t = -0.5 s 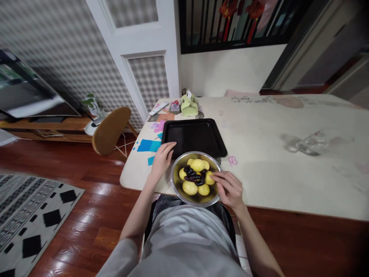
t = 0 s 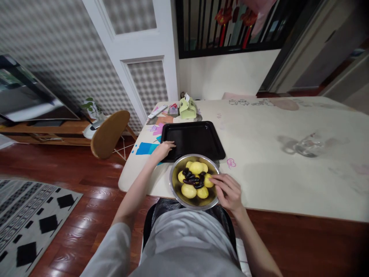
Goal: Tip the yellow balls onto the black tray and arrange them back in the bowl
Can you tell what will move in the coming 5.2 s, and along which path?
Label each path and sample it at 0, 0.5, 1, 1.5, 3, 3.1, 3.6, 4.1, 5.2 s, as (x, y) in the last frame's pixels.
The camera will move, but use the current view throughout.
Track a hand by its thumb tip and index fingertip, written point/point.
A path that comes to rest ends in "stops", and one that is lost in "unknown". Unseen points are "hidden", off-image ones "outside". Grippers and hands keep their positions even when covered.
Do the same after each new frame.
single dark grape: (173, 144) (176, 144) (201, 176) hidden hidden hidden hidden hidden hidden
left hand: (171, 148)/(176, 148) (177, 150)/(180, 147) (199, 188)/(207, 182) (199, 195)/(208, 191) (172, 171)/(178, 168) stops
right hand: (216, 185)/(209, 181) (216, 186)/(208, 181) (217, 186)/(210, 182) (207, 190)/(201, 183) (198, 197)/(192, 198) (195, 199)/(192, 200) (195, 201)/(197, 202) (208, 187)/(202, 186) (197, 190)/(195, 186)

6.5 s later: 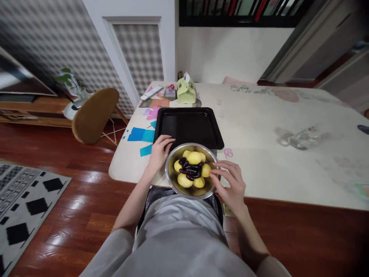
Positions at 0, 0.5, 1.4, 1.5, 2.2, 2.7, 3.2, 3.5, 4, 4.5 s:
left hand: (171, 142)/(175, 141) (199, 181)/(200, 183) (179, 174)/(184, 171) (179, 176)/(184, 172) (178, 177)/(184, 171) (177, 177)/(183, 169) (197, 183)/(193, 155) (199, 180)/(192, 156) (194, 175)/(193, 166) (194, 176)/(195, 165)
right hand: (212, 173)/(210, 173) (204, 182)/(205, 173) (205, 170)/(206, 165) (205, 171)/(206, 166) (214, 170)/(213, 164) (223, 169)/(215, 163) (221, 170)/(214, 165) (205, 175)/(198, 166) (202, 175)/(192, 165) (199, 174)/(190, 166)

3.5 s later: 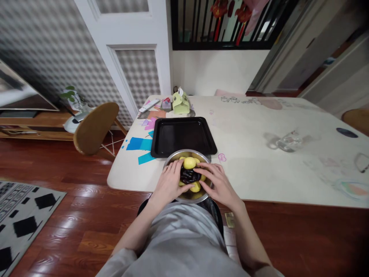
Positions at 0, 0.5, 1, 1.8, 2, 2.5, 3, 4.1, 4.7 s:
handful of dark grapes: (190, 175) (189, 176) (189, 175) (179, 160) (168, 144) (164, 141) (166, 148) (158, 151) (158, 151)
small yellow ball: (190, 163) (189, 161) (188, 156) (180, 153) (177, 154) (172, 121) stops
long dark grape: hidden hidden (187, 192) (187, 192) (187, 192) (187, 192) (187, 192) (169, 142) (165, 140)
left hand: (194, 184)/(187, 161) (190, 180)/(188, 171) (190, 180)/(191, 170) (185, 164)/(181, 156) (177, 145)/(171, 138) (167, 145)/(167, 140) (166, 150)/(167, 142) (156, 155)/(159, 151) (158, 155)/(161, 151)
right hand: (200, 179)/(193, 170) (197, 179)/(187, 170) (194, 178)/(186, 171) (187, 169)/(179, 157) (178, 152)/(171, 141) (169, 147)/(166, 143) (181, 145)/(179, 147) (172, 145)/(168, 145) (166, 143)/(165, 142)

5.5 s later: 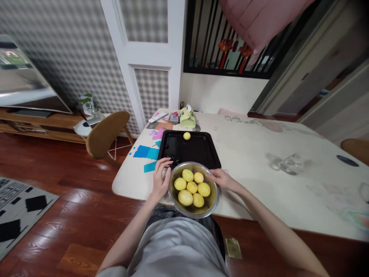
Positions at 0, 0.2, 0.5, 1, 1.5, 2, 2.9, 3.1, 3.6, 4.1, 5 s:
stainless steel bowl: (194, 189) (197, 175) (200, 145) (200, 141) (203, 139) (208, 137) (194, 188) stops
oval yellow ball: (180, 184) (185, 170) (193, 140) (194, 137) (193, 139) stops
oval yellow ball: (188, 175) (192, 161) (201, 135) (201, 132) (200, 136) (200, 142) stops
small yellow ball: (198, 178) (203, 164) (210, 139) (208, 137) (207, 140) (209, 148) stops
small golden yellow ball: (192, 187) (195, 174) (201, 144) (202, 142) (201, 144) (201, 150) stops
large oval yellow ball: (204, 189) (208, 177) (210, 149) (208, 147) (209, 148) (208, 157) (207, 157) (207, 157) (207, 156) (196, 182) (198, 182)
large pale yellow ball: (185, 198) (187, 183) (194, 150) (196, 147) (195, 148) stops
greenish yellow ball: (198, 200) (200, 186) (202, 154) (203, 151) (201, 151) (198, 155) (187, 154) stops
left hand: (169, 168)/(173, 164) (180, 167)/(184, 158) (204, 155)/(197, 137) (208, 155)/(196, 136) (208, 158)/(192, 137) (207, 159)/(195, 140) (165, 165)/(168, 149) (170, 182)/(180, 167) (178, 191)/(188, 178) stops
right hand: (204, 175)/(208, 183) (209, 160)/(213, 170) (217, 139)/(217, 141) (213, 138)/(214, 139) (216, 138)/(216, 135) (219, 139)/(220, 131) (206, 169)/(206, 176) (202, 167)/(200, 169) (205, 159)/(206, 153) (199, 186)/(193, 180) (210, 187)/(204, 181)

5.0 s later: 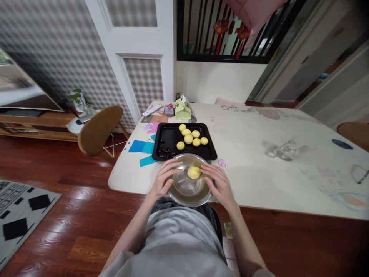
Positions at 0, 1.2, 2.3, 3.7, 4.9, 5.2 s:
greenish yellow ball: (180, 145) (180, 145) (183, 148) (184, 170) stops
left hand: (173, 182)/(184, 172) (166, 173)/(179, 168) (185, 153)/(187, 142) (184, 177)/(188, 171) (186, 145)/(193, 138) (184, 145)/(189, 138)

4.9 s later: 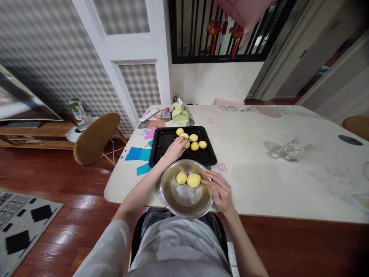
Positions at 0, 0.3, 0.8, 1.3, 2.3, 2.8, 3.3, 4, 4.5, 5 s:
large pale yellow ball: (186, 144) (183, 145) (183, 145) (181, 146) (177, 149) (179, 187) stops
left hand: (184, 149)/(191, 142) (182, 150)/(187, 143) (183, 153)/(187, 146) (181, 153)/(185, 143) (182, 155)/(180, 145) (181, 196)/(187, 184) (176, 194)/(187, 185) (184, 204)/(187, 184) (175, 202)/(184, 185) (175, 201)/(184, 186)
right hand: (212, 185)/(201, 182) (212, 185)/(201, 181) (212, 185)/(200, 182) (209, 185)/(200, 181) (212, 187)/(201, 181) (212, 185)/(200, 181) (211, 185)/(200, 182) (211, 184)/(200, 182) (210, 184)/(200, 182) (209, 162)/(204, 153)

